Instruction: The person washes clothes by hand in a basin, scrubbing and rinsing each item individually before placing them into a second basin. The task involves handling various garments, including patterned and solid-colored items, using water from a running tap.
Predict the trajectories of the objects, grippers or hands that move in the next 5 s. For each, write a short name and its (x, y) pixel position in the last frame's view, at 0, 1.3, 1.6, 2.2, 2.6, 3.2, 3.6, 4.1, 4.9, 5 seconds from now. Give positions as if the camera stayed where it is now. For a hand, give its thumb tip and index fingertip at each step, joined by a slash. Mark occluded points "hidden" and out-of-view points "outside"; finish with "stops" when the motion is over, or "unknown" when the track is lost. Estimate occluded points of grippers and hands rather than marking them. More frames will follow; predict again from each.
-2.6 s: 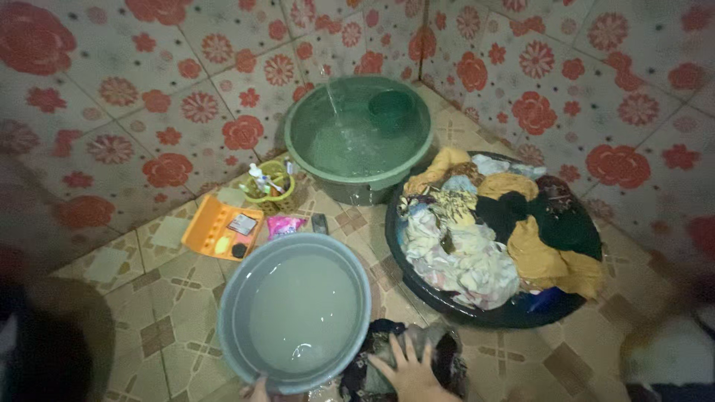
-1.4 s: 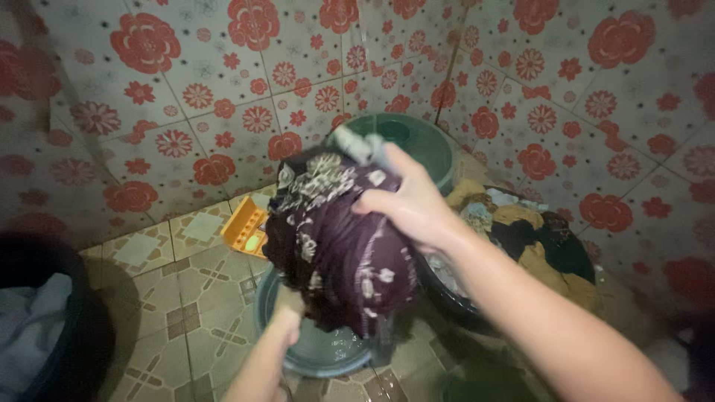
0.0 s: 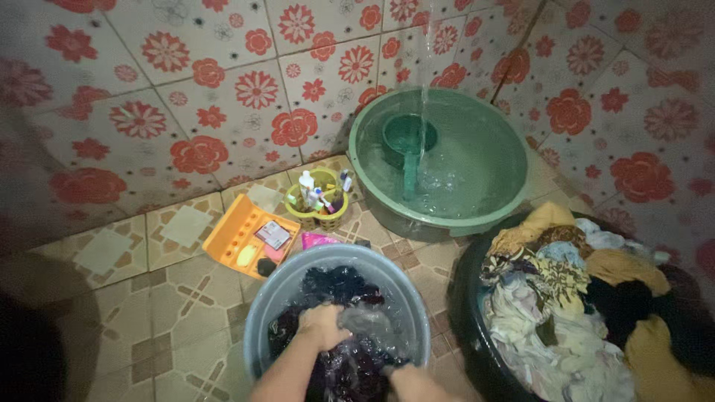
gray-blue plastic basin: (336, 329) (363, 337) (422, 344) (362, 359) (387, 342) (410, 346) (462, 375) (446, 369) (164, 336) (153, 359)
gray garment: (371, 325) (402, 358) (417, 344) hidden hidden (298, 342) (376, 366) (356, 326) outside outside
maroon patterned garment: (341, 369) outside outside outside outside outside stops
navy garment with red trim: (335, 285) (335, 285) (366, 311) (333, 326) (303, 340) stops
left hand: (350, 337)/(341, 317) (383, 381)/(366, 318) (399, 394)/(381, 329) (366, 396)/(329, 348) (340, 395)/(329, 357) (199, 356)/(191, 344) (373, 331)/(367, 325) (305, 276)/(310, 260) unknown
right hand: (394, 384)/(384, 376) (447, 346)/(442, 357) (455, 329)/(464, 348) outside outside (413, 360)/(442, 384) outside (607, 395)/outside (77, 355)/(133, 346) (135, 374)/(154, 352)

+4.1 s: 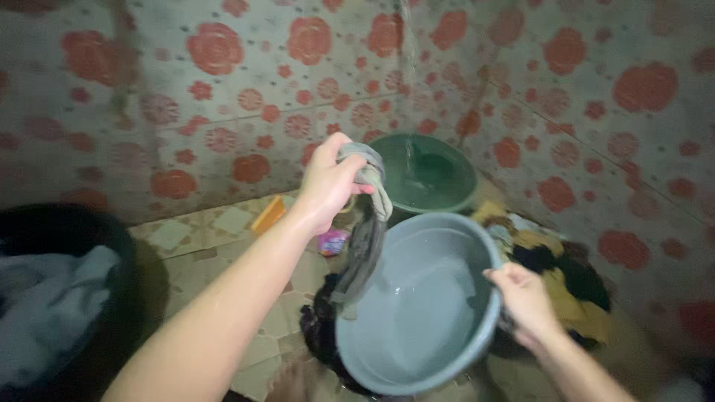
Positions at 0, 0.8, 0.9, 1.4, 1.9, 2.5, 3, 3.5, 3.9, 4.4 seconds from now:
gray-blue plastic basin: (418, 304) (222, 284) (218, 290) (225, 294) stops
gray garment: (366, 218) (199, 147) (188, 162) (329, 270) (369, 281) (386, 288) (434, 285) (403, 314) (298, 261) (224, 277)
maroon patterned garment: (321, 335) (321, 335) (321, 335) (321, 335) (321, 335) (321, 335) (321, 335) (321, 335) (321, 335) (337, 335)
left hand: (359, 158)/(360, 156) (179, 88)/(182, 75) (130, 108)/(130, 86) (331, 286)/(356, 283) (367, 277)/(389, 273) (417, 299)/(418, 299) (425, 268)/(456, 286) (422, 305)/(426, 315) (321, 270)/(293, 281) (329, 328)/(320, 324)
right hand: (491, 275)/(492, 285) (226, 248)/(243, 256) (262, 248)/(265, 246) (338, 200)/(329, 177) (405, 315)/(411, 288) (404, 253)/(390, 255) (454, 245)/(430, 234) (381, 292)/(386, 284) (328, 263)/(346, 239) (361, 364)/(368, 356)

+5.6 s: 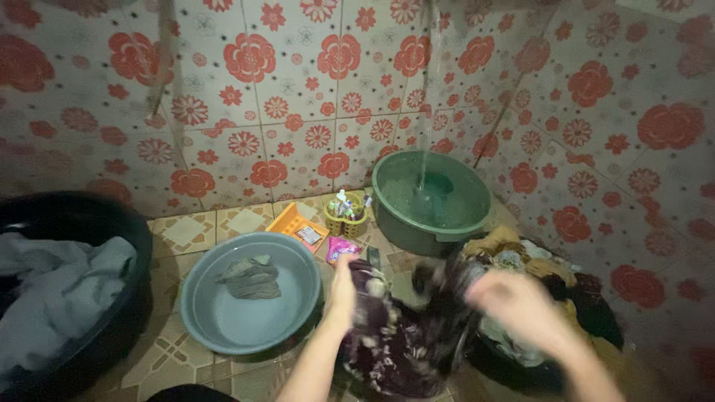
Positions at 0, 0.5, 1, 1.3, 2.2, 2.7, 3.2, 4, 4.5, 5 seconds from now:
maroon patterned garment: (404, 329) (432, 295) (428, 298) (447, 306) (407, 297) (422, 305) (450, 311) (456, 317) (432, 331) (391, 336)
left hand: (351, 273)/(354, 259) (388, 253)/(390, 225) (432, 289)/(452, 302) (435, 275)/(472, 289) (439, 301)/(427, 290) (375, 264)/(394, 268) (387, 272)/(413, 282) (438, 292)/(460, 296) (448, 313)/(455, 314) (425, 307)/(398, 286)
right hand: (474, 307)/(473, 290) (421, 287)/(421, 264) (448, 243)/(419, 255) (454, 229)/(440, 220) (428, 318)/(423, 262) (462, 311)/(451, 300) (472, 264)/(455, 268) (460, 245)/(444, 243) (391, 294)/(391, 278) (361, 295)/(365, 275)

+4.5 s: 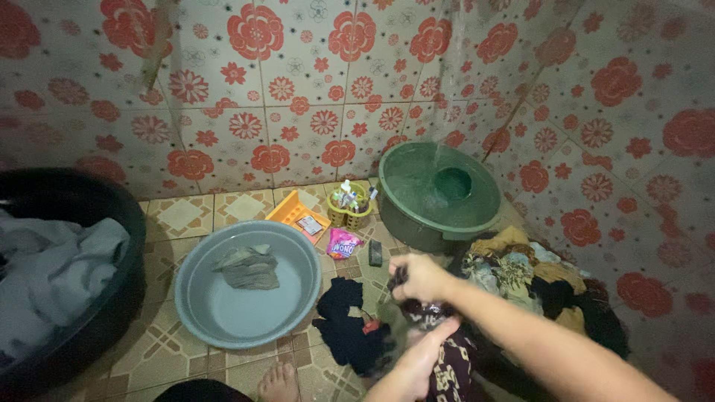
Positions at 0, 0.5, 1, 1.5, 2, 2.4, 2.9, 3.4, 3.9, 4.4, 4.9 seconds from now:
maroon patterned garment: (438, 341) (394, 341) (229, 289) stops
navy garment with red trim: (351, 325) (351, 325) (351, 325) (351, 309) (369, 289) (434, 269) (472, 295) (437, 295) (455, 295) (428, 321) (422, 288)
left hand: (455, 321)/(462, 323) (431, 313)/(402, 288) (327, 279)/(285, 262) (361, 367)/(347, 349) (387, 363)/(360, 302) (411, 313)/(396, 284) (445, 290)/(432, 248) (428, 299)/(442, 318) (432, 284)/(463, 311) (433, 319)/(431, 318) (402, 261)/(414, 266)
right hand: (395, 297)/(397, 279) (364, 296)/(369, 275) (368, 320)/(372, 291) (386, 351)/(375, 327) (392, 327)/(385, 314) (438, 289)/(436, 274) (425, 324)/(425, 295) (432, 281)/(431, 284) (453, 260)/(435, 258) (398, 296)/(400, 284) (412, 359)/(410, 303)

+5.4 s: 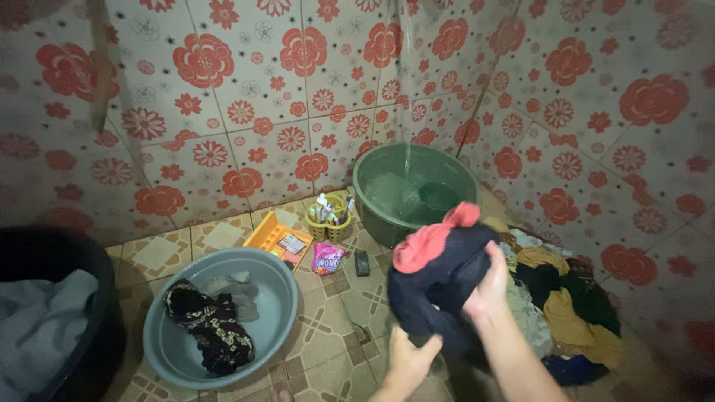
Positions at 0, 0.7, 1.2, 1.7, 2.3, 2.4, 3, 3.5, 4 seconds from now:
navy garment with red trim: (441, 281) (431, 326) (459, 327) (435, 345) (355, 252) (313, 211) (234, 302) stops
left hand: (431, 324)/(420, 302) (404, 302)/(426, 312) (431, 303)/(464, 310) (447, 329)/(452, 332) (384, 281)/(347, 241) (323, 239)/(289, 189) (239, 281)/(235, 272) (353, 267)/(362, 249) (376, 310)/(354, 278)
right hand: (485, 247)/(459, 239) (435, 263)/(414, 272) (490, 271)/(434, 259) (394, 308)/(394, 292) (330, 243)/(343, 206) (304, 204)/(314, 156) (326, 259)/(322, 256) (399, 305)/(391, 291) (512, 339)/(504, 313)

